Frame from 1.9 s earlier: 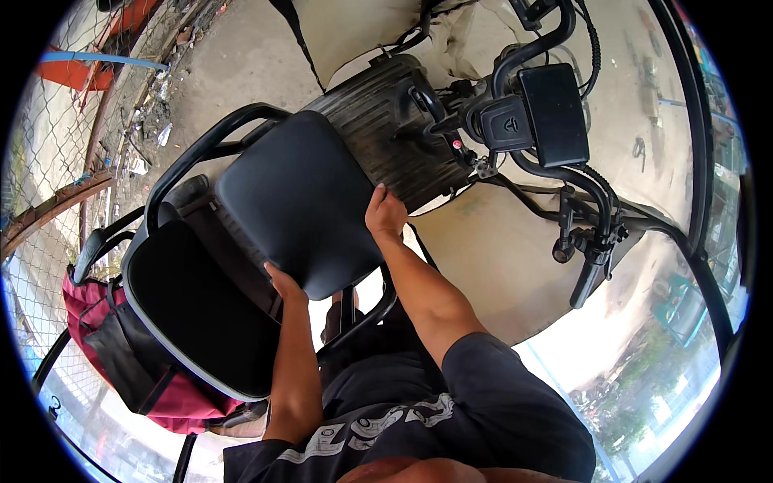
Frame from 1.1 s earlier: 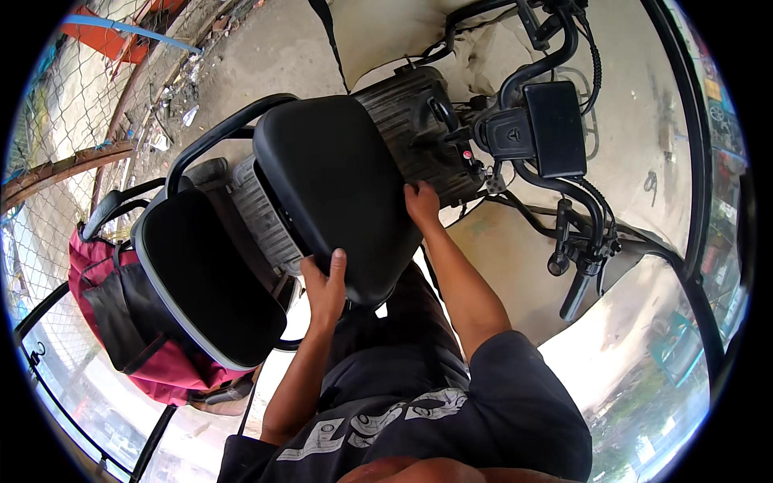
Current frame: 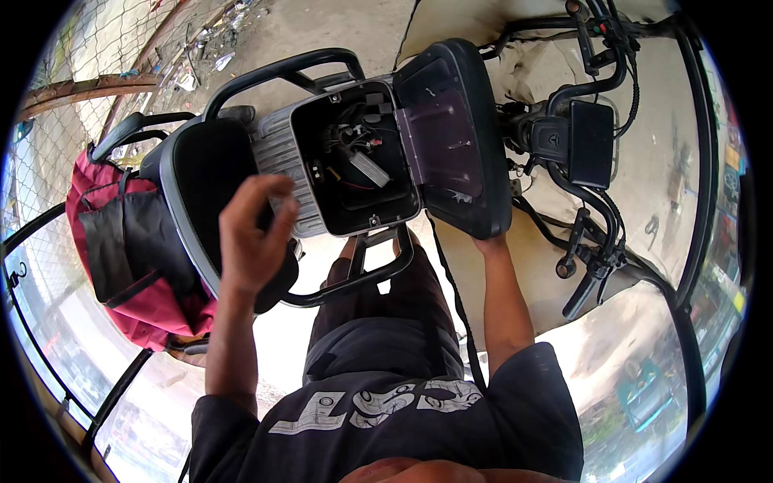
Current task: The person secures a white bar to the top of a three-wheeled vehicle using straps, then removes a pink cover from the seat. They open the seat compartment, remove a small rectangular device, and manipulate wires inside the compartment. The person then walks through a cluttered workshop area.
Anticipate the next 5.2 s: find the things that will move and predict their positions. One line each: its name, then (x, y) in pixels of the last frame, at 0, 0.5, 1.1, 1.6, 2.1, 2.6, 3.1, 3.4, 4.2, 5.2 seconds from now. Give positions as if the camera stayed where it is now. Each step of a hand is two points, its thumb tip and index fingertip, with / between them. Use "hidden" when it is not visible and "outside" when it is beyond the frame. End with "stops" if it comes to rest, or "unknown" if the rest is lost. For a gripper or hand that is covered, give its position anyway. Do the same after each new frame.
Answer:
left hand: (290, 201)/(290, 187) (205, 131)/(177, 115) (201, 130)/(187, 125) (194, 132)/(188, 131) stops
right hand: (489, 201)/(485, 186) (426, 235)/(423, 239) (393, 241)/(395, 246) (398, 249)/(398, 250) stops

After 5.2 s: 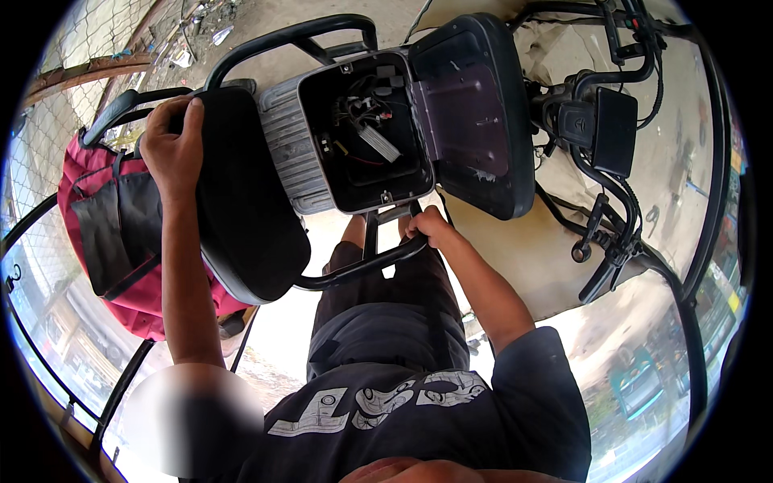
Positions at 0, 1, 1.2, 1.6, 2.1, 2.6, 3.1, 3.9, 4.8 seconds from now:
silver ribbed controller box: (379, 144) (379, 144) (379, 144) (379, 144) (379, 144) (379, 144) (379, 143) (375, 144) (369, 118)
bundle of colored wires with connectors: (361, 111) (361, 111) (361, 111) (361, 111) (361, 111) (361, 111) (361, 111) (361, 111) (342, 94)
left hand: (193, 102)/(189, 102) (193, 102)/(190, 102) (193, 101)/(189, 101) (193, 102)/(190, 101) (192, 101)/(189, 103) (194, 83)/(189, 81) (212, 48)/(210, 51) (219, 54)/(217, 61) (244, 47)/(226, 70)
right hand: (410, 225)/(410, 225) (410, 225)/(409, 225) (410, 225)/(410, 224) (410, 226)/(411, 226) (409, 225)/(409, 226) (407, 223)/(412, 225) (396, 167)/(399, 163) (385, 162)/(394, 155) (378, 126)/(380, 130)

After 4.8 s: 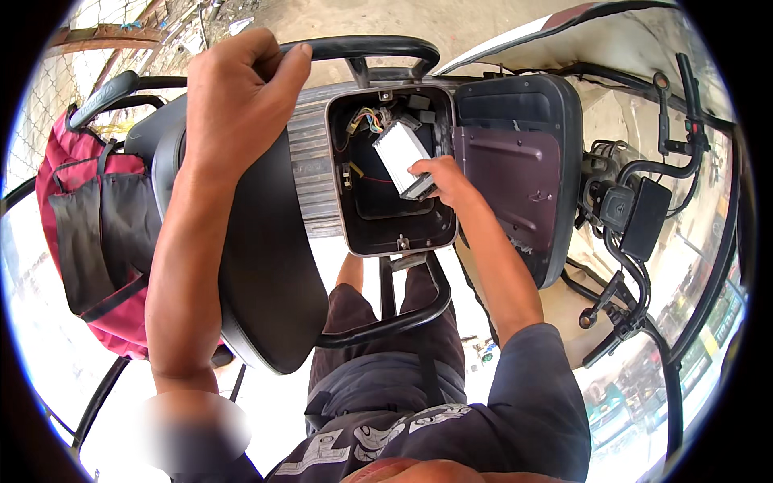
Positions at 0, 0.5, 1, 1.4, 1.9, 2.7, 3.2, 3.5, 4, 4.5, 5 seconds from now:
silver ribbed controller box: (405, 158) (414, 145) (415, 123) (417, 121) (412, 125) (335, 126) (319, 123) (324, 122) (322, 122) (349, 119) (349, 120)
left hand: (301, 50)/(267, 77) (307, 51)/(273, 76) (310, 50)/(274, 75) (306, 53)/(279, 72) (306, 51)/(273, 76) (301, 52)/(263, 78) (300, 55)/(265, 79) (302, 54)/(264, 80) (307, 52)/(268, 76) (298, 35)/(268, 57) (300, 26)/(272, 48)
right hand: (412, 169)/(412, 172) (430, 140)/(412, 143) (437, 115)/(410, 120) (442, 116)/(409, 120) (435, 119)/(405, 124) (337, 119)/(324, 123) (312, 121)/(304, 124) (316, 119)/(307, 123) (309, 114)/(302, 120) (309, 101)/(297, 104) (303, 96)/(291, 98)

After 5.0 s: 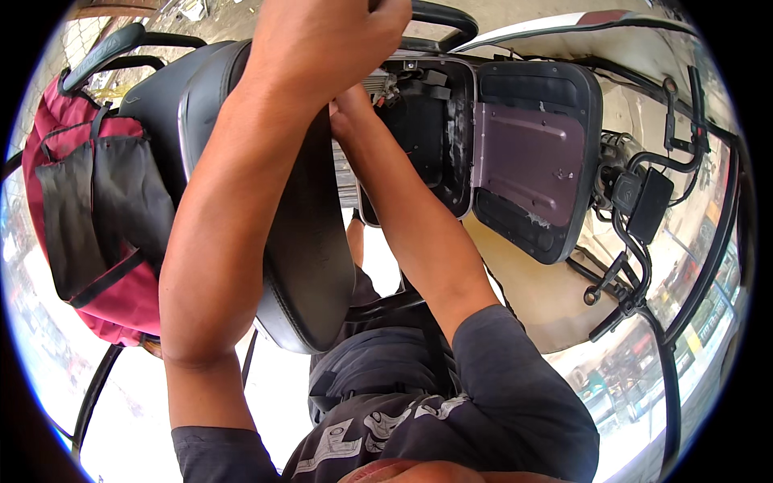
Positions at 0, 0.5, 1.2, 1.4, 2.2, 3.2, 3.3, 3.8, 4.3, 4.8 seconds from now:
silver ribbed controller box: (376, 85) (350, 82) (345, 78) (344, 78) (336, 78) (340, 78) (339, 78) (337, 77) (340, 73) (340, 68)
left hand: outside outside/(329, 11) outside/(311, 20) outside/(312, 22) outside/(316, 24) (370, 2)/(321, 22) (369, 2)/(321, 21) (369, 2)/(320, 23) (366, 2)/(317, 24) (355, 1)/(310, 23)
right hand: (333, 55)/(317, 58) (325, 66)/(315, 79) (328, 58)/(310, 85) (326, 63)/(308, 89) (314, 68)/(303, 86) (315, 70)/(310, 80) (314, 70)/(310, 80) (313, 69)/(310, 78) (327, 56)/(315, 72) (331, 45)/(310, 64)

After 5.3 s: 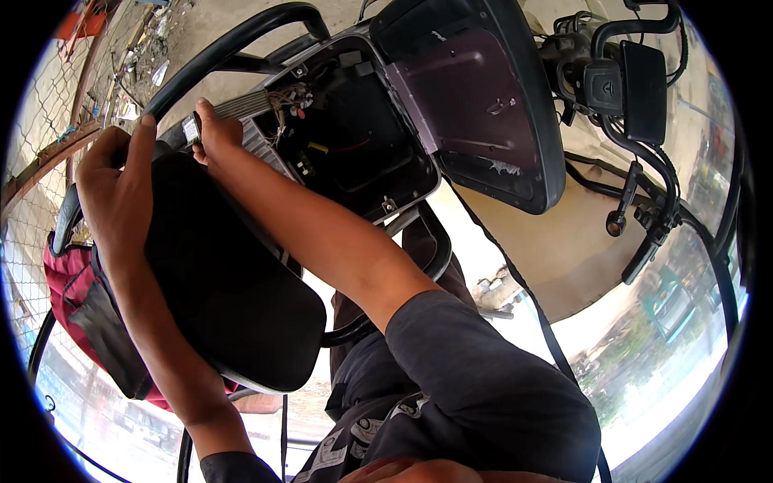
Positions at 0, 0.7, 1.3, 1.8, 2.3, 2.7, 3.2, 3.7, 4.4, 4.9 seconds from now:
silver ribbed controller box: (232, 112) (229, 106) (229, 105) (230, 106) (227, 105) (222, 104) (225, 106) (227, 107) (225, 105) (219, 98)
right hand: (204, 100)/(202, 130) (208, 99)/(207, 125) (209, 101)/(208, 124) (212, 101)/(206, 125) (208, 100)/(203, 116) (198, 98)/(199, 117) (208, 103)/(204, 128) (220, 104)/(216, 130) (228, 97)/(220, 107) (214, 89)/(213, 103)

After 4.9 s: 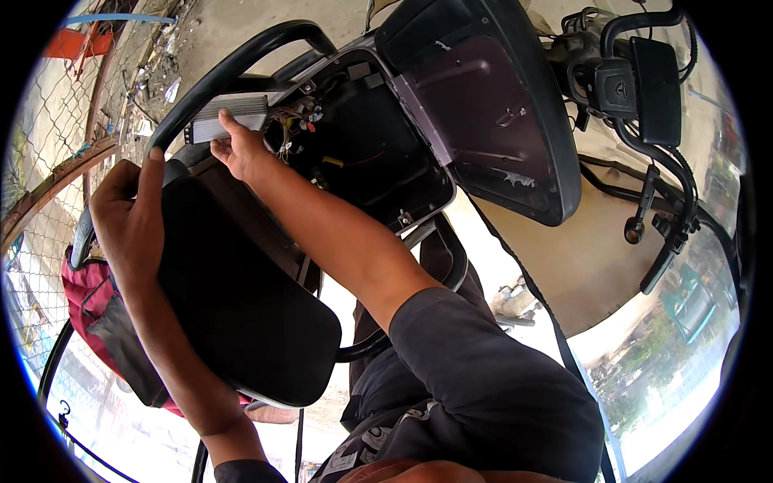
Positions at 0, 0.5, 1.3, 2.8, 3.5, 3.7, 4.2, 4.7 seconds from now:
silver ribbed controller box: (228, 117) (230, 121) (234, 121) (239, 122) (238, 121) (248, 109) (250, 113) (252, 106)
bundle of colored wires with connectors: (296, 118) (296, 115) (299, 115) (286, 146) (286, 144) (286, 146) (294, 120) (297, 125)
left hand: (151, 151)/(143, 199) (151, 150)/(145, 199) (151, 150)/(147, 195) (164, 149)/(155, 189) (196, 147)/(184, 172) (230, 120)/(222, 129) (239, 141)/(237, 124) (251, 141)/(249, 128)
right hand: (222, 109)/(223, 123) (224, 116)/(228, 138) (230, 125)/(238, 139) (260, 121)/(274, 130) (262, 123)/(287, 117) (262, 123)/(284, 118) (288, 131)/(294, 140) (285, 153)/(289, 158)

